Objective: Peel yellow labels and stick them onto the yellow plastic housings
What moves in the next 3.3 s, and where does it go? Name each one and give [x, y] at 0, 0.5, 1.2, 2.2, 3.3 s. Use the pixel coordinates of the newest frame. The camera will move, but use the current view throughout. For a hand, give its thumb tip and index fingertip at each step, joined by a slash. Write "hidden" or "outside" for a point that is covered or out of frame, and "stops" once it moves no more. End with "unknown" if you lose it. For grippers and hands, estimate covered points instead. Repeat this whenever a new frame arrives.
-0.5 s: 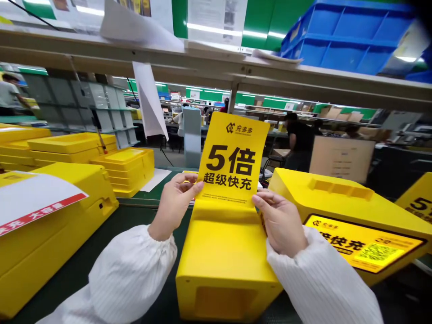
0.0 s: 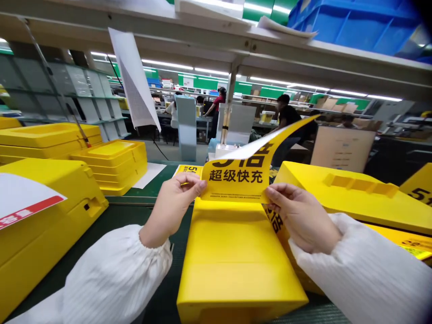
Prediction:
yellow printed label: [240, 167] [288, 67] [244, 153] [234, 194] [232, 196]
left hand: [207, 179]/[201, 186] [166, 195]/[161, 190] [212, 192]/[202, 195] [214, 211]/[198, 216] [214, 213]/[201, 218]
right hand: [265, 187]/[269, 191] [320, 139]/[319, 142] [267, 204]/[273, 198] [259, 215]/[268, 226] [259, 216]/[269, 230]

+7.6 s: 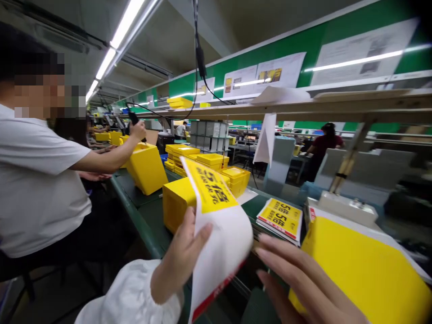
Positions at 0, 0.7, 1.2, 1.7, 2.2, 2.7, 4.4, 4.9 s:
yellow printed label: [209, 184] [248, 223] [244, 226] [385, 197] [372, 206] outside [385, 256] [381, 256]
white backing sheet with red strip: [217, 243] [240, 296] [238, 294] [192, 177] [192, 188] stops
left hand: [209, 222]/[205, 210] [253, 284]/[257, 278] [240, 270]/[240, 267] [186, 170]/[180, 171] [259, 206]/[284, 248] [402, 243]/[376, 228] [352, 255]/[328, 251] [349, 257]/[327, 253]
right hand: [264, 280]/[259, 254] [272, 280]/[264, 267] [283, 234]/[276, 243] outside outside outside outside outside

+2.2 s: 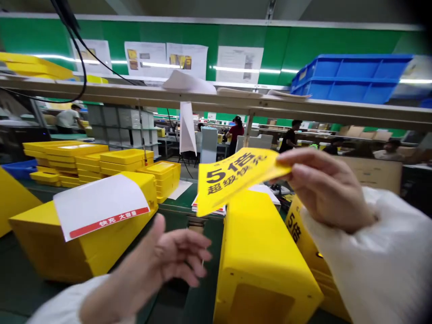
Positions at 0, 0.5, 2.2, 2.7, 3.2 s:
yellow printed label: [236, 178] [281, 174] [260, 204] stops
left hand: [157, 207]/[191, 237] [259, 195]/[251, 189] [246, 212]/[235, 215] stops
right hand: [290, 172]/[280, 162] [307, 208]/[309, 205] [282, 222]/[285, 232] [281, 221]/[286, 234] [280, 222]/[288, 235]

